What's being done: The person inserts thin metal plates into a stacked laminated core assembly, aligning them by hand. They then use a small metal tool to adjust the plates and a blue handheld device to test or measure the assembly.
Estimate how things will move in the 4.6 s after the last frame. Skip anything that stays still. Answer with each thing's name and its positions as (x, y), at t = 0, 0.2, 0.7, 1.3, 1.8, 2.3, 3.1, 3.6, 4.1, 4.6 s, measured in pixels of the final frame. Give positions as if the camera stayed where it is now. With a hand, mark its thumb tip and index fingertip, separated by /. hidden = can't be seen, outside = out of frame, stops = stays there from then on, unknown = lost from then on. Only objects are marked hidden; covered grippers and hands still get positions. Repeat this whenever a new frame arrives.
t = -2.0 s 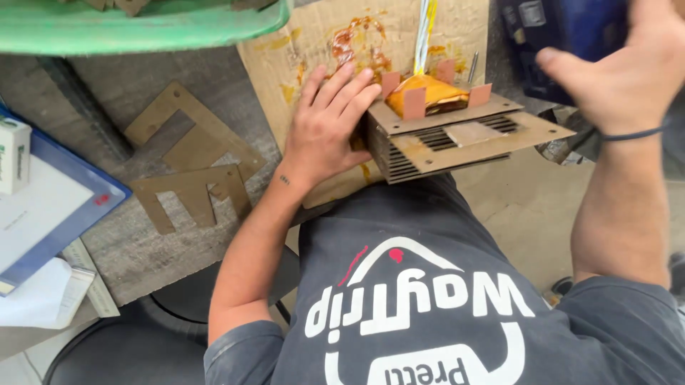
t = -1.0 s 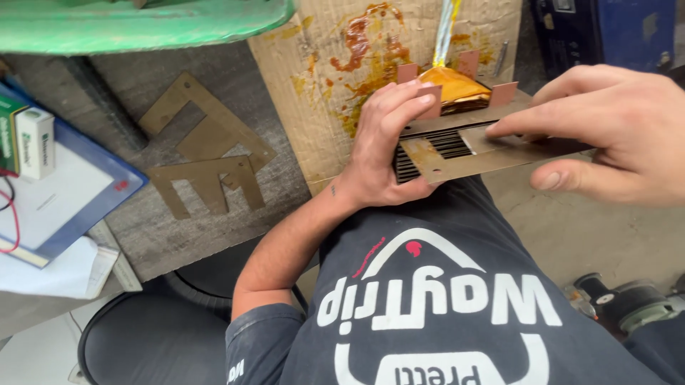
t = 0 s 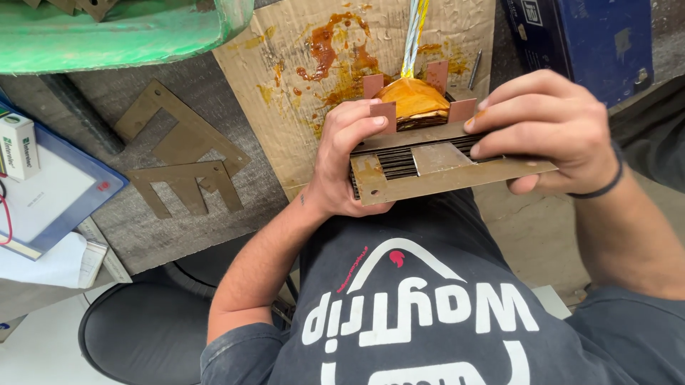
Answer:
E-shaped metal plate: (447, 171) (445, 171) (443, 173) (451, 185) (459, 189) (457, 191) (468, 223) (460, 218) (456, 220) (465, 212)
laminated transformer core with orange coil: (417, 130) (415, 133) (411, 134) (419, 142) (429, 150) stops
left hand: (396, 199)/(381, 124) (396, 198)/(378, 122) (401, 188)/(366, 122) (385, 214)/(410, 169) (397, 199)/(416, 178) (391, 199)/(410, 180) (380, 216)/(403, 206) (375, 213)/(402, 205) (380, 220)/(401, 211) (384, 209)/(407, 201)
right hand: (521, 195)/(475, 151) (526, 192)/(477, 156) (514, 195)/(475, 157) (529, 198)/(478, 162) (535, 199)/(482, 165) (532, 207)/(478, 166) (539, 232)/(499, 179) (530, 224)/(494, 177) (530, 221)/(492, 179) (548, 205)/(501, 170)

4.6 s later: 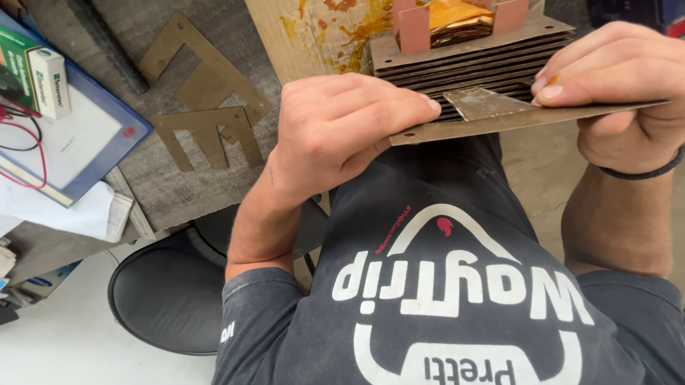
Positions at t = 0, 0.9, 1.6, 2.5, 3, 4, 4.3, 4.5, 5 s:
E-shaped metal plate: (501, 115) (494, 112) (488, 125) (461, 130) (465, 124) (497, 110) (504, 114) (518, 110) (529, 107)
left hand: (401, 111)/(430, 112) (395, 109)/(428, 110) (391, 124)/(416, 122) (364, 148)/(400, 110) (367, 126)/(401, 106) (450, 161)/(462, 94) (433, 102)/(455, 107) (446, 95)/(461, 100) (439, 96)/(461, 116)
right hand: (608, 122)/(547, 95) (630, 114)/(550, 93) (601, 114)/(543, 102) (537, 172)/(507, 119) (542, 162)/(515, 113) (563, 136)/(520, 93) (560, 137)/(516, 96) (571, 132)/(520, 96) (573, 65)/(569, 54)

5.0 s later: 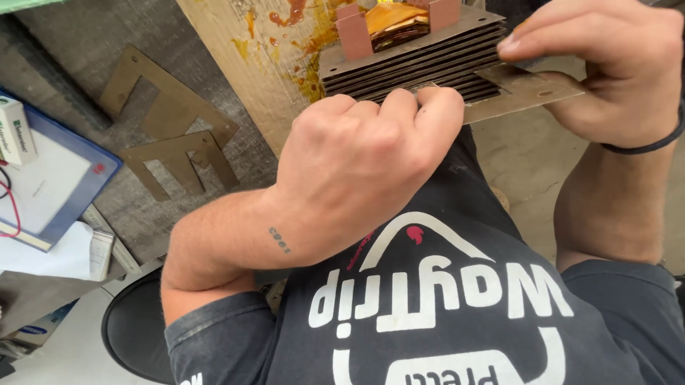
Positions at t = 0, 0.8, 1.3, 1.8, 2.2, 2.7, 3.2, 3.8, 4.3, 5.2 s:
E-shaped metal plate: (471, 107) (461, 113) (471, 114) (476, 115) (533, 114) (520, 113) (518, 101) (457, 91) (466, 90) (481, 88)
laminated transformer core with orange coil: (409, 56) (409, 56) (409, 56) (409, 56) (409, 56) (446, 34) (446, 25) (428, 11) (421, 38) (381, 61)
thin pointed metal rod: hidden hidden hidden hidden hidden hidden hidden (528, 117) (561, 87) (539, 45)
left hand: (382, 107)/(406, 123) (394, 94)/(411, 105) (395, 100)/(408, 114) (390, 104)/(408, 116) (458, 108)/(479, 83) (522, 139)/(511, 91) (517, 118)/(542, 74) (467, 99)/(485, 70) (437, 103)/(481, 87) (473, 96)/(485, 85)
right hand: (509, 63)/(503, 53) (513, 63)/(500, 60) (501, 85)/(507, 61) (507, 72)/(506, 62) (511, 69)/(505, 66) (475, 46)/(482, 29) (479, 51)/(481, 52) (511, 127)/(521, 119) (559, 80)/(563, 71) (530, 54)/(504, 47)

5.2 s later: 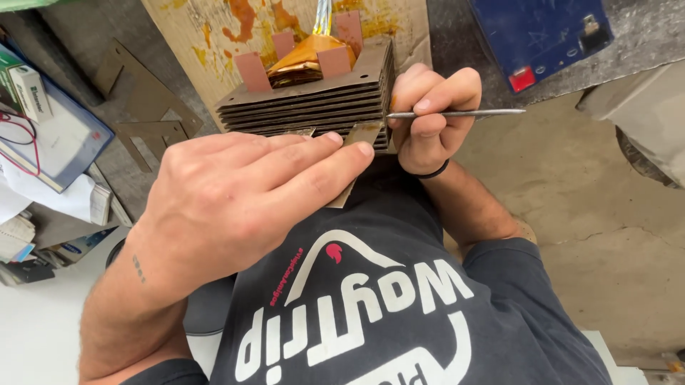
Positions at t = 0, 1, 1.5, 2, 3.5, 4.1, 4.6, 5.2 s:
E-shaped metal plate: (348, 155) (348, 151) (348, 143) (346, 151) (313, 186) (315, 184) (309, 176) (309, 176)
laminated transformer core with orange coil: (312, 94) (316, 93) (316, 91) (312, 93) (349, 70) (333, 75) (330, 96) (330, 96)
thin pointed metal rod: (455, 113) (463, 109) (468, 103) (464, 104) (403, 233) (400, 227) (337, 178) (328, 166)
left hand: (334, 163)/(358, 151) (342, 164)/(358, 146) (343, 164)/(358, 147) (335, 160)/(357, 148) (271, 223)/(325, 142) (275, 214)/(330, 124) (305, 262)/(337, 242) (311, 266)/(343, 255)
right hand: (434, 123)/(428, 106) (422, 121)/(424, 105) (419, 122)/(420, 107) (423, 123)/(421, 108) (382, 157)/(389, 175) (370, 151)/(392, 189) (360, 181)/(370, 160) (350, 197)/(352, 158)

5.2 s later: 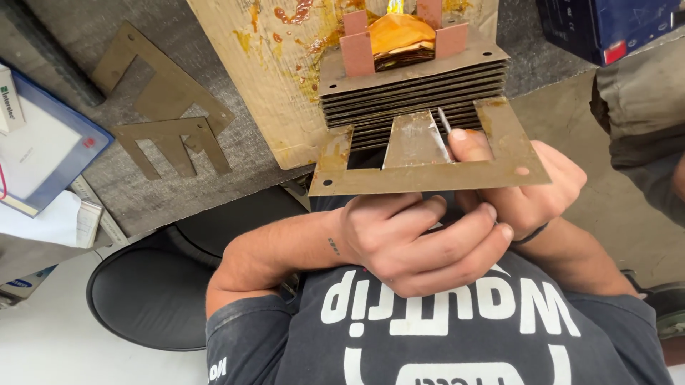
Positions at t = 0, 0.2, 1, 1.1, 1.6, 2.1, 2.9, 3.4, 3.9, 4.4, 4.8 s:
E-shaped metal plate: (422, 163) (422, 163) (422, 163) (422, 163) (419, 154) (419, 155) (424, 155) (428, 156) (431, 157) (427, 157) (533, 161)
thin pointed metal rod: (454, 144) (450, 140) (442, 106) (443, 107) (427, 108) (426, 109) (420, 108) (415, 108) (414, 110) (450, 195) (296, 138)
left hand: (482, 244)/(502, 229) (481, 241)/(497, 229) (430, 187)/(443, 184) (430, 186)/(445, 184) (415, 185)/(433, 187) (417, 187)/(435, 187) (423, 187)/(437, 185) (423, 185)/(435, 183) (421, 188)/(435, 185) (449, 276)/(467, 266) (495, 150)/(461, 148)
right hand: (471, 174)/(456, 136) (466, 172)/(454, 136) (475, 142)/(474, 123) (519, 138)/(533, 111) (525, 104)/(498, 101) (513, 113)/(496, 99) (524, 113)/(502, 98) (511, 123)/(499, 102) (509, 126)/(500, 103) (509, 116)/(498, 98) (501, 137)/(502, 104)

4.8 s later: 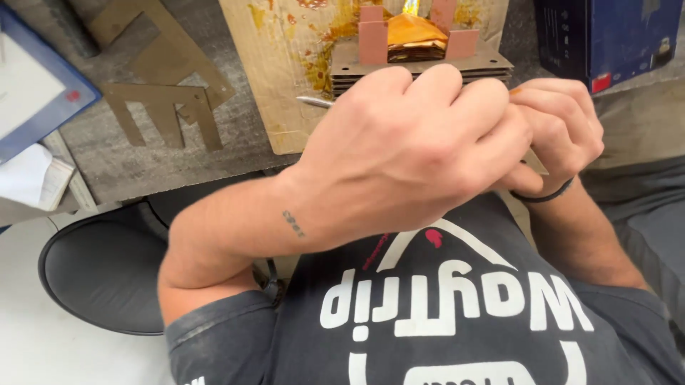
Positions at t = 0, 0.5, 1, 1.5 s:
E-shaped metal plate: (532, 163) (530, 150) (512, 168) (423, 149)
laminated transformer core with orange coil: (420, 56) (420, 56) (428, 61) (420, 112)
thin pointed metal rod: (319, 103) (343, 99) (290, 112) (258, 60)
left hand: (510, 136)/(474, 135) (486, 126)/(479, 148) (526, 177)/(478, 128) (271, 68)/(268, 33)
right hand: (504, 139)/(507, 110) (501, 94)/(504, 103) (624, 173)/(589, 107) (510, 200)/(509, 138)

